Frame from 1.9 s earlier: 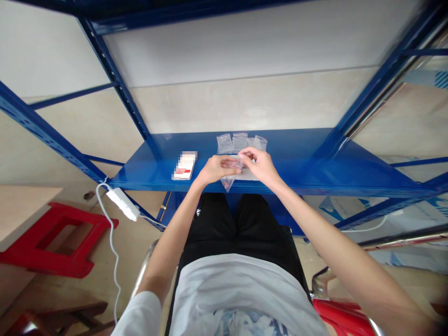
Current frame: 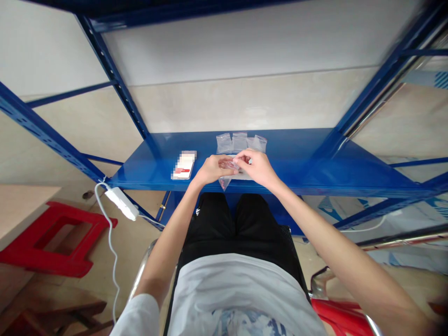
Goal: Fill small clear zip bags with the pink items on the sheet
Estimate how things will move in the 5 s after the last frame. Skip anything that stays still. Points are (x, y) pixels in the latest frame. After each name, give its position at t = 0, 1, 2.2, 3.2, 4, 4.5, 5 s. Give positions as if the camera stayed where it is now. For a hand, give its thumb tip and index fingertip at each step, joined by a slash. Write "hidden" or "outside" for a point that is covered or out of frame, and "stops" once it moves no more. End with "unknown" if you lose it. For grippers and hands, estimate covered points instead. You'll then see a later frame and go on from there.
small clear zip bag: (226, 175) (236, 169) (265, 174) (260, 178) (279, 165) stops
left hand: (239, 174)/(236, 163) (233, 160)/(230, 160) (244, 163)/(239, 167) (249, 166)/(244, 168) (256, 158)/(257, 160) (259, 160)/(265, 160) (255, 146)/(255, 144)
right hand: (235, 159)/(234, 162) (237, 163)/(239, 159) (248, 162)/(250, 167) (245, 167)/(248, 170) (260, 169)/(263, 168) (271, 168)/(275, 161) (267, 149)/(270, 151)

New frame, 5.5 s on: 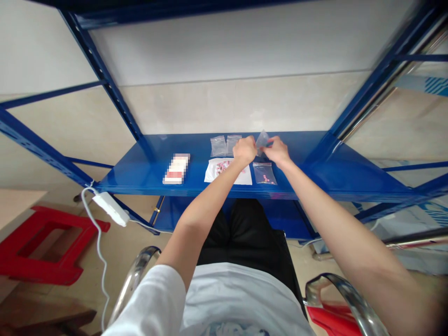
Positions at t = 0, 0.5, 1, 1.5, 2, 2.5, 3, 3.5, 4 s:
small clear zip bag: (261, 143) (241, 163) (223, 175) (221, 178) (215, 183) (219, 185) (218, 184) (216, 190) (214, 194)
left hand: (253, 146)/(254, 146) (233, 172)/(235, 162) (234, 177)/(221, 159) (234, 181)/(223, 166) (224, 182)/(215, 171) (229, 186)/(223, 171) (233, 184)/(225, 170) (228, 180)/(219, 171) (228, 181)/(219, 173)
right hand: (260, 148)/(266, 141) (243, 160)/(252, 152) (221, 171)/(227, 177) (221, 171)/(227, 181) (235, 176)/(233, 178) (236, 171)/(233, 174) (224, 174)/(224, 178) (238, 171)/(234, 172) (237, 171)/(232, 173)

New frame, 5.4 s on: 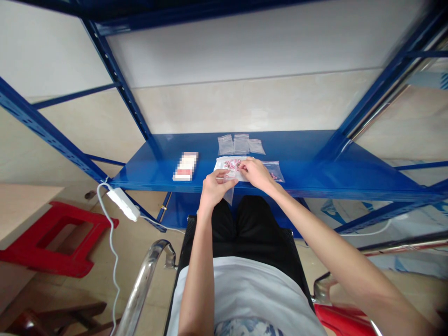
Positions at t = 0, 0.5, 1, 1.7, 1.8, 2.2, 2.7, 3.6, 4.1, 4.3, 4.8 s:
right hand: (243, 169)/(239, 172) (243, 169)/(239, 171) (230, 172)/(231, 177) (239, 169)/(234, 171) (239, 170)/(234, 171) (238, 167)/(234, 169) (231, 167)/(230, 171) (240, 168)/(237, 170) (230, 175)/(233, 177) (231, 168)/(231, 172) (242, 166)/(238, 167)

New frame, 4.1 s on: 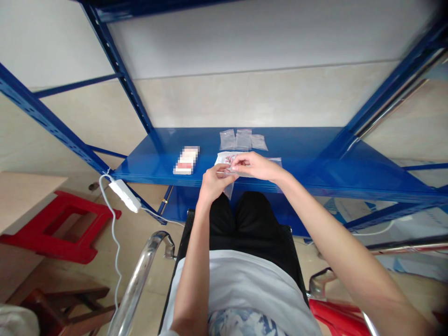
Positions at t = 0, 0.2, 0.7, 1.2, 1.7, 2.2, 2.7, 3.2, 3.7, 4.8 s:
right hand: (230, 170)/(233, 172) (232, 162)/(232, 166) (243, 162)/(239, 162) (243, 163)/(239, 165) (241, 160)/(238, 162) (232, 161)/(233, 167) (246, 160)/(243, 162) (245, 163)/(241, 164) (244, 160)/(241, 162) (232, 173)/(237, 173)

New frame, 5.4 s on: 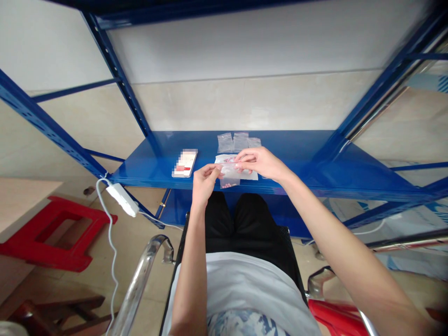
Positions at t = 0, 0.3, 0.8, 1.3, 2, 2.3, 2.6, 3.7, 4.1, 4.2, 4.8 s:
small clear zip bag: (229, 175) (229, 174) (238, 170) (240, 173) (239, 177) (242, 177) (240, 179) (311, 155) (309, 167) (312, 167) (297, 166)
left hand: (223, 166)/(222, 168) (221, 166)/(220, 167) (229, 168)/(228, 169) (232, 165)/(234, 169) (236, 169)/(235, 171) (239, 172)/(239, 172) (238, 171)/(238, 173) (281, 166)/(281, 151) (283, 169)/(286, 163) (284, 165)/(285, 164) (250, 151)/(253, 146)
right hand: (232, 168)/(235, 165) (229, 168)/(233, 164) (236, 164)/(242, 165) (234, 166)/(236, 167) (234, 171)/(237, 172) (239, 170)/(244, 174) (244, 174)/(246, 176) (287, 170)/(293, 162) (291, 178)/(293, 172) (291, 170)/(293, 164) (259, 156)/(259, 150)

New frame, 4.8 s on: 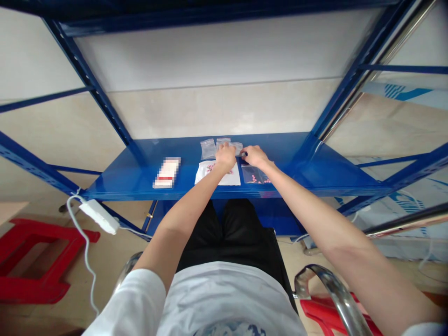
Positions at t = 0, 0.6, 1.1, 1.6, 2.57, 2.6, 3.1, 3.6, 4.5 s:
small clear zip bag: (237, 148) (246, 141) (233, 161) (220, 173) (218, 165) (218, 165) (217, 166) (218, 164) (212, 173)
left hand: (232, 157)/(235, 151) (239, 147)/(245, 146) (229, 169)/(221, 163) (213, 177)/(214, 172) (229, 172)/(220, 158) (229, 172)/(221, 158) (228, 174)/(222, 160) (227, 171)/(220, 160) (220, 176)/(218, 166)
right hand: (242, 161)/(241, 154) (253, 142)/(253, 142) (233, 162)/(237, 152) (220, 166)/(226, 166) (218, 164)/(224, 170) (218, 165)/(224, 170) (219, 166)/(223, 171) (221, 162)/(222, 167) (230, 170)/(228, 173)

